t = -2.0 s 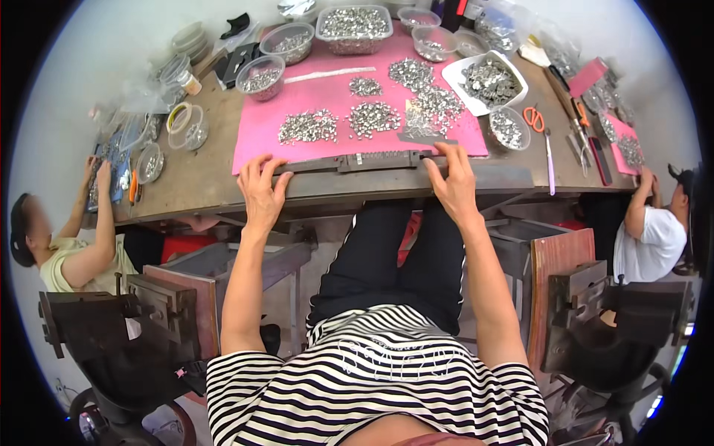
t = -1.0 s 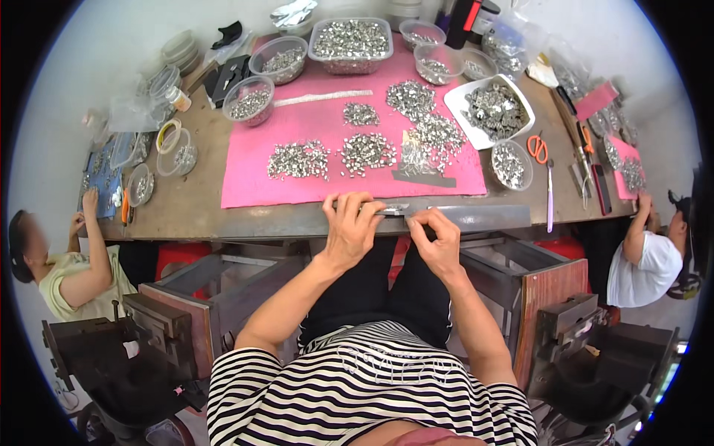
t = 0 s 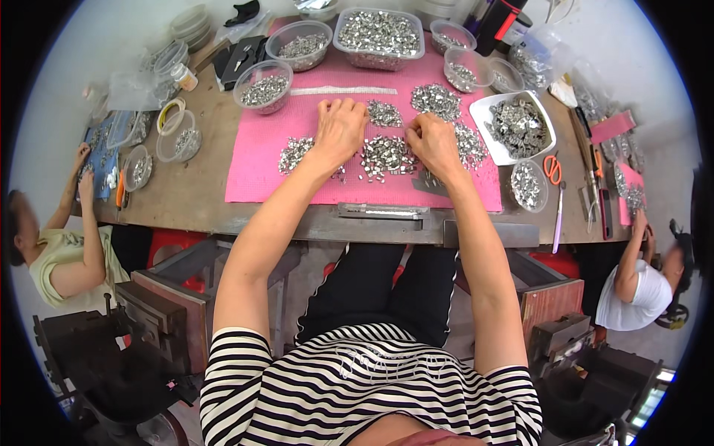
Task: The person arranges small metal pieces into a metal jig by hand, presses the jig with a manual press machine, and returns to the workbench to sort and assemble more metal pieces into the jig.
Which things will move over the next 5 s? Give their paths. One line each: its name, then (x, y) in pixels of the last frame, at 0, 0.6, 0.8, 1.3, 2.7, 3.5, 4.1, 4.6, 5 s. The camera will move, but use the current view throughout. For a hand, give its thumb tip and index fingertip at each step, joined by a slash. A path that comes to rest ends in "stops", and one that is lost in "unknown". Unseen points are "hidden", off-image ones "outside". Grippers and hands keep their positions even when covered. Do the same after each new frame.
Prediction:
left hand: (365, 119)/(362, 116) (366, 121)/(365, 117) (367, 121)/(365, 117) (367, 120)/(367, 117) (369, 125)/(368, 120) (370, 127)/(368, 122) (385, 177)/(385, 174) (403, 209)/(402, 204) (404, 213)/(403, 209)
right hand: (411, 129)/(414, 128) (411, 131)/(412, 131) (413, 133)/(415, 132) (412, 133)/(412, 137) (407, 118)/(406, 113) (409, 123)/(411, 119) (405, 180)/(403, 175) (420, 183)/(423, 180) (430, 199)/(432, 197)

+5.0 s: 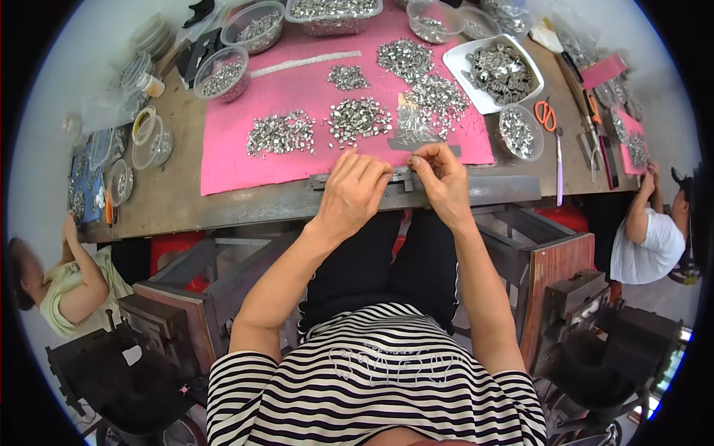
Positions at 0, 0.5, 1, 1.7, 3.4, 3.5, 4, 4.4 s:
left hand: (385, 176)/(382, 172) (378, 183)/(376, 150) (377, 181)/(374, 147) (338, 87)/(332, 85) (345, 102)/(344, 100) (355, 114)/(355, 112) (373, 154)/(375, 153) (373, 147)/(372, 143)
right hand: (412, 158)/(414, 155) (397, 172)/(400, 167) (390, 172)/(393, 166) (405, 171)/(401, 163) (438, 99)/(435, 94) (444, 84)/(440, 80) (435, 64)/(438, 66) (432, 149)/(438, 147)

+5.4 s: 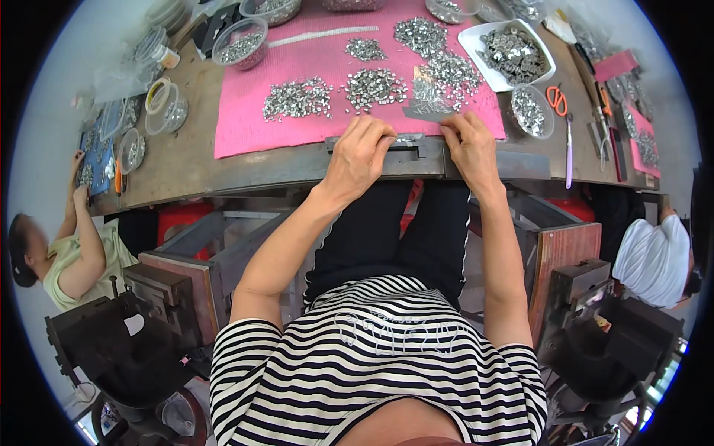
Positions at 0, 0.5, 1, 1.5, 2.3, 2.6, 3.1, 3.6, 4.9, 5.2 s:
left hand: (388, 138)/(389, 134) (389, 141)/(390, 136) (393, 145)/(388, 131) (395, 135)/(396, 122) (408, 106)/(405, 101) (396, 101)/(397, 93) (389, 135)/(388, 131) (390, 136)/(390, 133) (391, 149)/(390, 129) (392, 149)/(391, 131)
right hand: (446, 126)/(449, 121) (441, 131)/(446, 128) (415, 139)/(418, 135) (417, 149)/(414, 138) (440, 128)/(437, 123) (433, 118)/(426, 112) (417, 119)/(412, 113) (424, 113)/(426, 108) (411, 138)/(413, 134) (408, 140)/(411, 135)

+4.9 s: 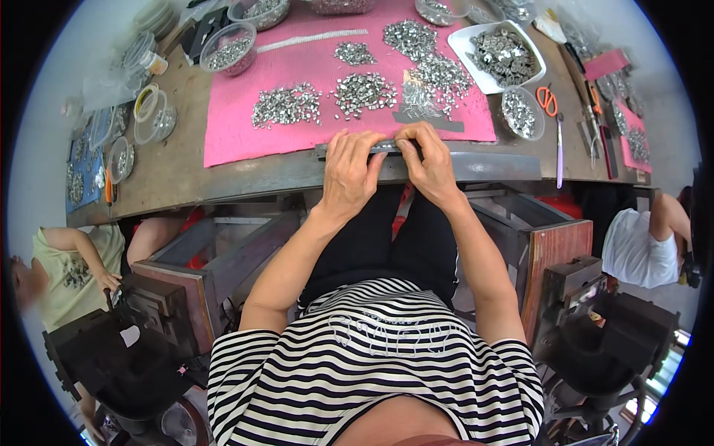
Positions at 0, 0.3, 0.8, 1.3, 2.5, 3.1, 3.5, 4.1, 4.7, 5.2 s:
slotted metal jig: (369, 148) (369, 149) (366, 149) (362, 149) (358, 151) (349, 153) (329, 152) (303, 152) stops
left hand: (381, 154)/(379, 135) (382, 154)/(381, 137) (381, 154)/(383, 136) (381, 156)/(392, 141) (390, 153)/(384, 125) (389, 157)/(387, 127) (294, 124)/(290, 110) (321, 141)/(306, 107) (325, 141)/(299, 105) (291, 130)/(274, 105)
right hand: (401, 143)/(403, 139) (398, 145)/(401, 140) (419, 119)/(415, 113) (410, 116)/(413, 112) (398, 142)/(402, 138) (400, 149)/(401, 142) (384, 130)/(382, 124) (325, 113)/(312, 98) (300, 89)/(295, 81) (307, 90)/(304, 85)

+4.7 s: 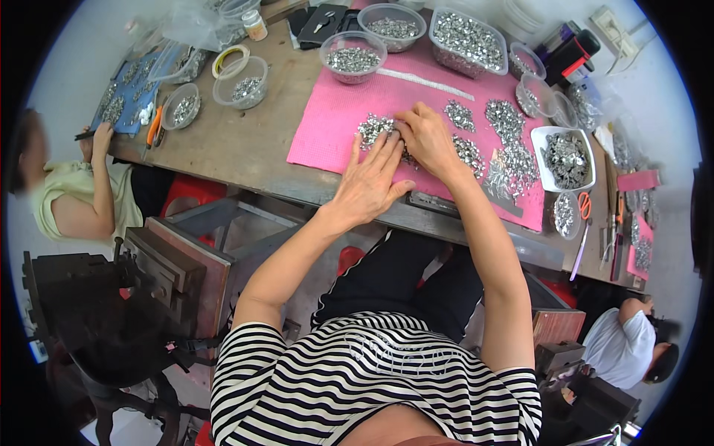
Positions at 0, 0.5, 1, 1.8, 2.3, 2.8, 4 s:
left hand: (410, 184)/(396, 140) (384, 161)/(372, 130) (385, 172)/(377, 140) (385, 173)/(380, 147) (360, 154)/(358, 146) (353, 151)/(351, 145) (357, 150)/(358, 144)
right hand: (400, 125)/(397, 115) (406, 129)/(404, 123) (406, 142)/(400, 137) (400, 138)/(402, 135) (402, 145)/(394, 140) (373, 145)/(372, 137) (378, 148)/(380, 144)

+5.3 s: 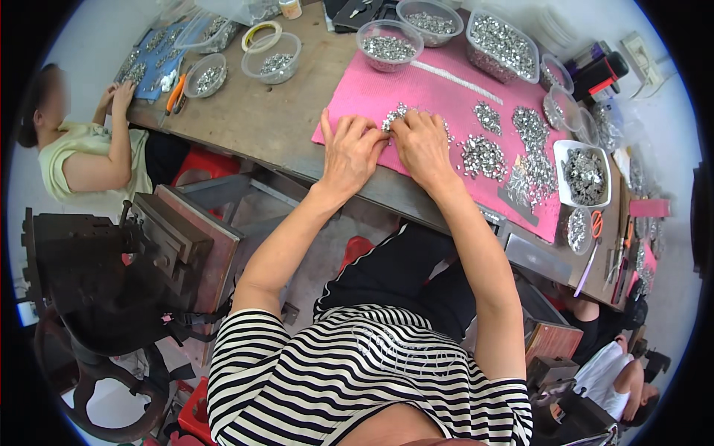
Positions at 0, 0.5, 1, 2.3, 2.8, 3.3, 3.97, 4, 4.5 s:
left hand: (383, 142)/(383, 135) (382, 145)/(383, 139) (386, 141)/(383, 135) (390, 115)/(389, 108) (389, 113)/(388, 109) (388, 112)/(386, 109) (395, 120)/(396, 117) (398, 129)/(401, 126) (400, 160)/(408, 156)
right hand: (397, 134)/(397, 129) (448, 152)/(452, 150) (471, 203)/(475, 200) (390, 144)/(393, 141) (461, 173)/(463, 171) (464, 186)/(467, 181) (471, 202)/(474, 200) (470, 203)/(474, 200) (466, 197)/(468, 192)

